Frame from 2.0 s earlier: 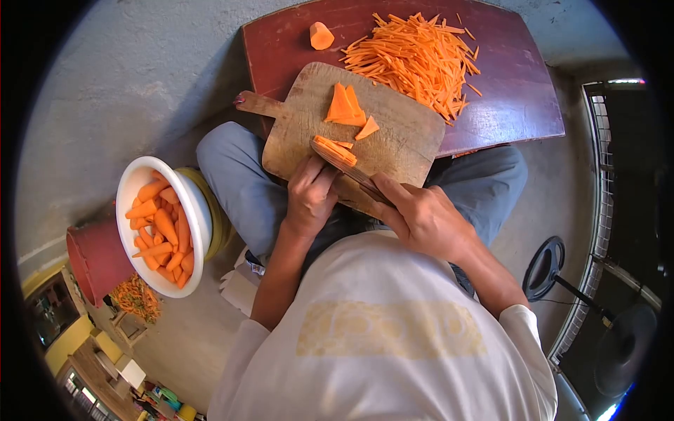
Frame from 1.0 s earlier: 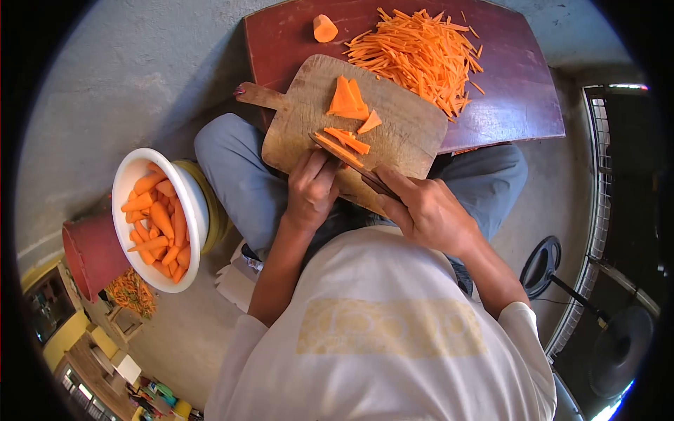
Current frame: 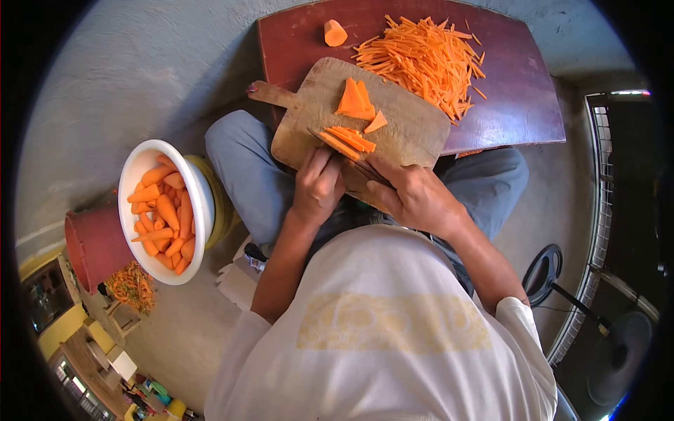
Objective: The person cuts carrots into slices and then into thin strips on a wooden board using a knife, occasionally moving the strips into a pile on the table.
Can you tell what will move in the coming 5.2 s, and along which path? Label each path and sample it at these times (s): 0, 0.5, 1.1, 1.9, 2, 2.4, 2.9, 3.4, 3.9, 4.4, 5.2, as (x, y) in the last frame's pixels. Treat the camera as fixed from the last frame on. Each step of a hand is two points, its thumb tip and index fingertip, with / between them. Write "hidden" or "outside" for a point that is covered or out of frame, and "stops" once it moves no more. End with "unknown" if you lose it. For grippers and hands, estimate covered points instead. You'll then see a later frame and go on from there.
cleaver with wooden handle: (355, 163) (359, 159) (358, 159) (391, 150) (409, 155) (428, 171) (414, 171) (426, 132) (429, 151) (403, 173) (462, 82)
bunch of carrot strips: (347, 142) (348, 141) (350, 141) (347, 141) (354, 141) (359, 143) (363, 148) (361, 149) (362, 150) (364, 155) hidden
small triangular carrot slice: (376, 123) (376, 123) (376, 123) (376, 123) (376, 123) (376, 123) (375, 128) (378, 100) stops
left hand: (335, 167)/(344, 147) (338, 164)/(346, 154) (336, 170)/(345, 153) (345, 160)/(343, 143) (348, 158)/(346, 135) (353, 162)/(357, 120) (355, 161)/(357, 125) (353, 161)/(355, 132) (352, 163)/(355, 132) (342, 156)/(355, 137) (390, 62)/(392, 45)
right hand: (374, 187)/(368, 164) (381, 186)/(372, 161) (378, 186)/(370, 165) (423, 163)/(405, 163) (443, 157)/(420, 165) (457, 172)/(436, 179) (441, 164)/(423, 179) (451, 149)/(442, 141) (456, 149)/(438, 161) (428, 156)/(412, 178) (478, 96)/(470, 106)

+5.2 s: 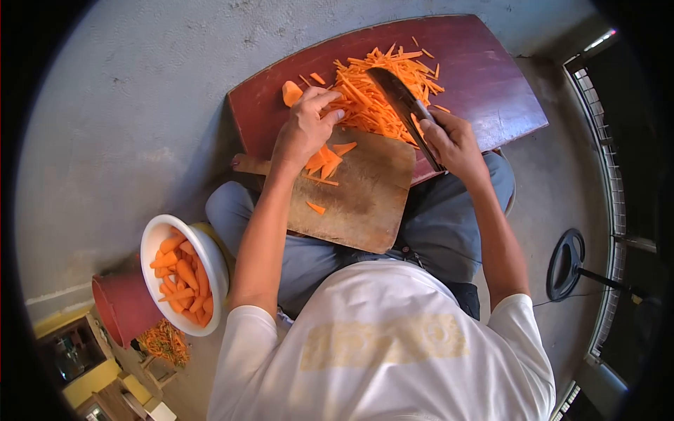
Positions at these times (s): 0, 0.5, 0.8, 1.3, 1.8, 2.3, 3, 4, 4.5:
cleaver with wooden handle: (405, 111) (409, 168) (392, 199) (373, 209) (408, 184) (415, 184) (390, 178) (355, 197) (351, 202)
stack of carrot slices: (317, 161) (317, 161) (317, 161) (317, 161) (317, 161) (317, 157) (318, 150) (314, 193) (316, 193)
short carrot sliver: (316, 207) (312, 206) (316, 207) (324, 195) (339, 185) hidden hidden hidden hidden
left hand: (339, 112)/(337, 95) (317, 207)/(310, 189) (313, 216)/(309, 200) (316, 194)/(314, 184) (327, 190)/(328, 186) (325, 135)/(322, 121) (327, 158)/(314, 137) (326, 210)/(314, 195) (325, 207)/(318, 196)
right hand: (423, 119)/(422, 131) (432, 177)/(417, 182) (418, 192)/(406, 204) (397, 199)/(390, 213) (439, 185)/(422, 195) (438, 189)/(425, 196) (407, 197)/(403, 194) (379, 217)/(376, 205) (372, 225)/(367, 206)

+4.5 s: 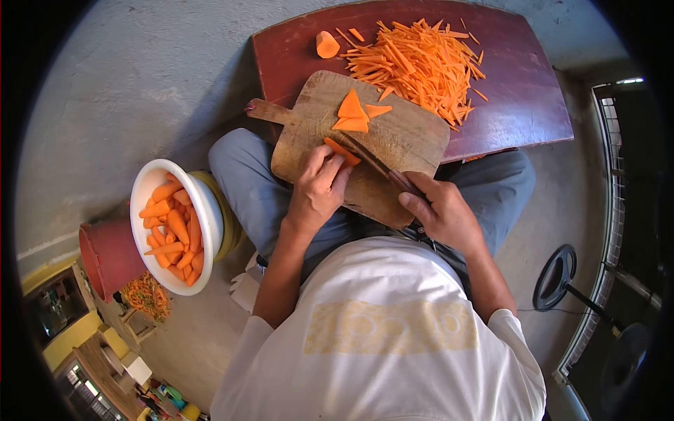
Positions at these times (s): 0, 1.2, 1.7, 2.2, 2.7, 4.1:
cleaver with wooden handle: (382, 168) (360, 167) (364, 170) (345, 165) stops
left hand: (348, 170)/(343, 156) (336, 165)/(342, 157) (336, 166)/(340, 157) (338, 169)/(339, 156) (333, 163)/(337, 158) (329, 171)/(335, 161)
right hand: (402, 198)/(398, 176) (376, 190)/(371, 166) (383, 199)/(379, 174) (363, 199)/(365, 174) stops

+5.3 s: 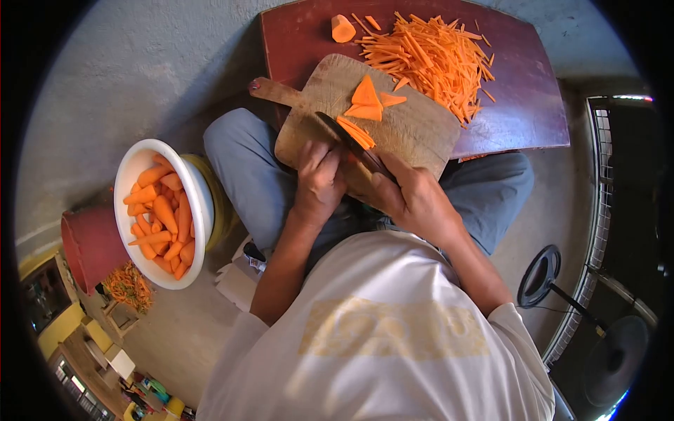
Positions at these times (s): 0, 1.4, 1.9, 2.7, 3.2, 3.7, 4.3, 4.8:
cleaver with wooden handle: (358, 149) (412, 152) (400, 161) (465, 94) (411, 141) (412, 143) (419, 138) (426, 138)
stack of carrot slices: (365, 99) (365, 99) (365, 99) (367, 101) (373, 130) (372, 141) (365, 141) (360, 134)
left hand: (334, 161)/(346, 145) (345, 153)/(346, 134) (346, 154)/(351, 127) (365, 98)/(371, 75) (368, 144)/(372, 125) (368, 157)/(371, 127) (366, 153)/(354, 145) (362, 153)/(356, 129)
right hand: (376, 181)/(375, 162) (438, 159)/(422, 159) (426, 157)/(409, 169) (480, 121)/(471, 125) (431, 167)/(428, 160) (434, 169)/(426, 156) (437, 170)/(434, 155) (441, 168)/(436, 153)

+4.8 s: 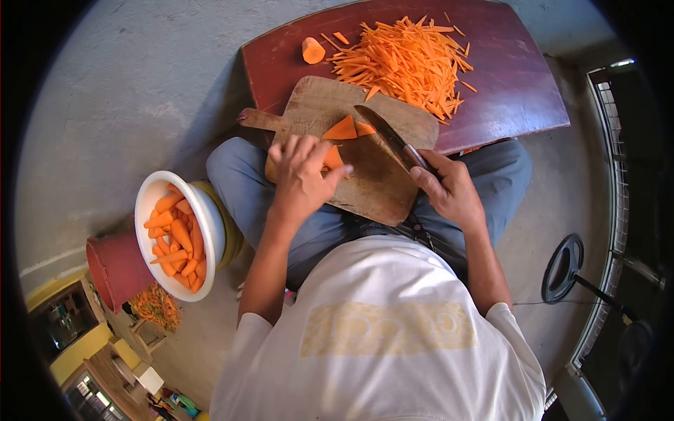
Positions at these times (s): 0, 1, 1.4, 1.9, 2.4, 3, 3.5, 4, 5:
cleaver with wooden handle: (395, 141) (390, 130) (392, 153) (375, 166) (361, 165) (344, 150) (352, 161) (338, 152) (339, 158)
stack of carrot slices: (335, 147) (345, 130) (344, 144) (336, 141) stops
left hand: (340, 165)/(330, 144) (329, 138)/(342, 124) (325, 145)/(339, 136) (342, 163)/(342, 150) (339, 172)/(342, 152) (336, 167)/(341, 146) (332, 176)/(337, 152) (332, 171)/(337, 152) (327, 171)/(332, 152)
right hand: (412, 168)/(410, 155) (407, 156)/(409, 150) (411, 176)/(410, 169) (394, 194)/(389, 175) (391, 204)/(379, 167) (367, 180)/(359, 149) (382, 196)/(372, 165) (363, 180)/(354, 151) (365, 189)/(356, 155)

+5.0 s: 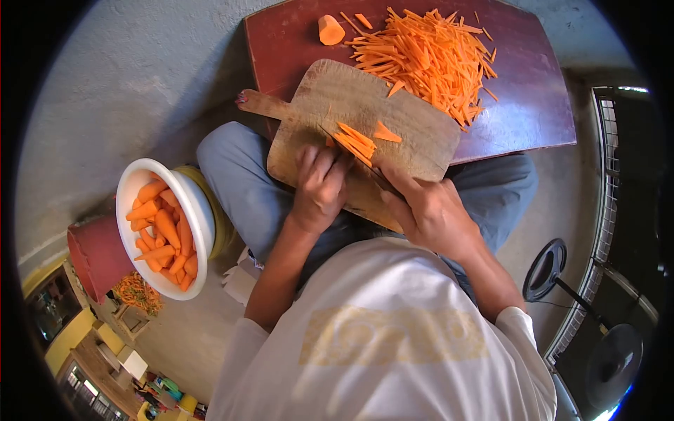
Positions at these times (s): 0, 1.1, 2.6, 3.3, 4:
cleaver with wooden handle: (362, 164) (363, 164) (348, 172) (351, 179) (342, 178)
left hand: (340, 172)/(349, 153) (335, 173)/(346, 158) (329, 178)/(339, 161) (329, 179)/(337, 169) (328, 186)/(337, 173)
right hand: (389, 202)/(382, 163) (384, 200)/(377, 166) (372, 211)/(366, 178) (375, 213)/(370, 178) (371, 213)/(364, 181)

